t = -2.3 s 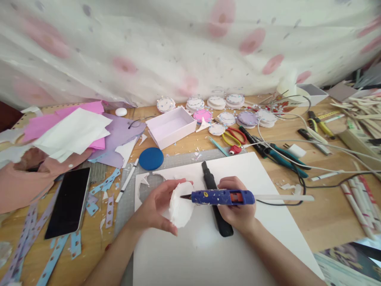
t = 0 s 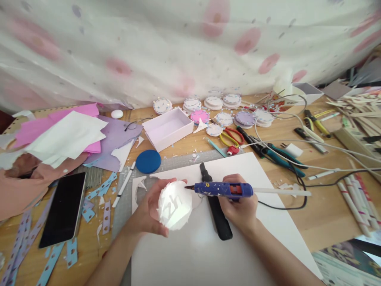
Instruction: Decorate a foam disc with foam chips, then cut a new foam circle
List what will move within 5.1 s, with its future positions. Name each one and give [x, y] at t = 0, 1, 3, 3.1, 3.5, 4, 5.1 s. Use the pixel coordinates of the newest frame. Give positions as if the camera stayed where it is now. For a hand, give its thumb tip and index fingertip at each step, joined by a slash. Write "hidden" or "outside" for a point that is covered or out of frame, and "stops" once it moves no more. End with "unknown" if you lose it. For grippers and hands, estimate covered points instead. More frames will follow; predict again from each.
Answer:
blue hot glue gun: [223, 190] [221, 198] [312, 195] stops
decorated white foam disc: [175, 205] [175, 205] [153, 189] [153, 189] [147, 189] [148, 187] [165, 216]
plain white foam circle: [196, 199] [196, 199] [196, 199] [196, 199] [184, 202] [185, 184] [184, 222]
left hand: [165, 240]/[173, 181] [166, 239]/[174, 182] [132, 199]/[151, 165] [132, 196]/[151, 165] [127, 197]/[147, 165] [125, 194]/[148, 165] [158, 243]/[172, 187]
right hand: [221, 189]/[222, 189] [222, 195]/[222, 197] [297, 232]/[317, 242] [284, 243]/[290, 245] [190, 212]/[185, 184] [192, 193]/[190, 187] [188, 246]/[187, 185]

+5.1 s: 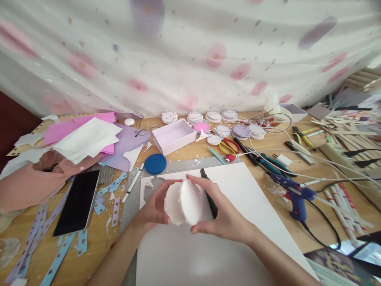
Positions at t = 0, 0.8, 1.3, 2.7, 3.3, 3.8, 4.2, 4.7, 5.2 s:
decorated white foam disc: [173, 203] [172, 205] [172, 206] [182, 208] [183, 201] [187, 199] [189, 201] [218, 182] [215, 182]
plain white foam circle: [191, 202] [183, 207] [183, 207] [183, 200] [184, 198] [188, 204] [190, 204] [220, 180] [217, 180]
pale pink open box: [174, 136] [174, 136] [174, 136] [174, 136] [174, 136] [174, 136] [174, 136] [176, 134] [120, 104]
left hand: [168, 221]/[179, 182] [173, 227]/[182, 184] [173, 228]/[183, 185] [177, 205]/[184, 199] [174, 197]/[181, 185] [180, 204]/[187, 196] [180, 207]/[188, 198] [167, 149]/[164, 147] [115, 122]/[109, 124]
right hand: [192, 229]/[192, 177] [185, 236]/[183, 185] [186, 235]/[182, 185] [204, 204]/[194, 200] [209, 209]/[195, 203] [197, 202]/[200, 204] [201, 199]/[204, 203] [231, 177]/[226, 183] [227, 177]/[224, 183]

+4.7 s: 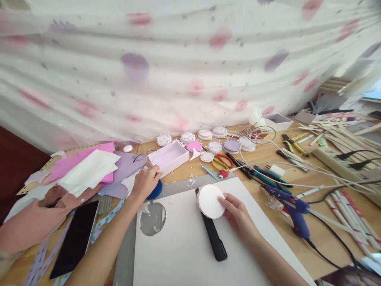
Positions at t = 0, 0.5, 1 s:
pale pink open box: [168, 158] [118, 139] [118, 151]
left hand: [162, 172]/[160, 171] [114, 155]/[109, 156] [113, 173]/[109, 168]

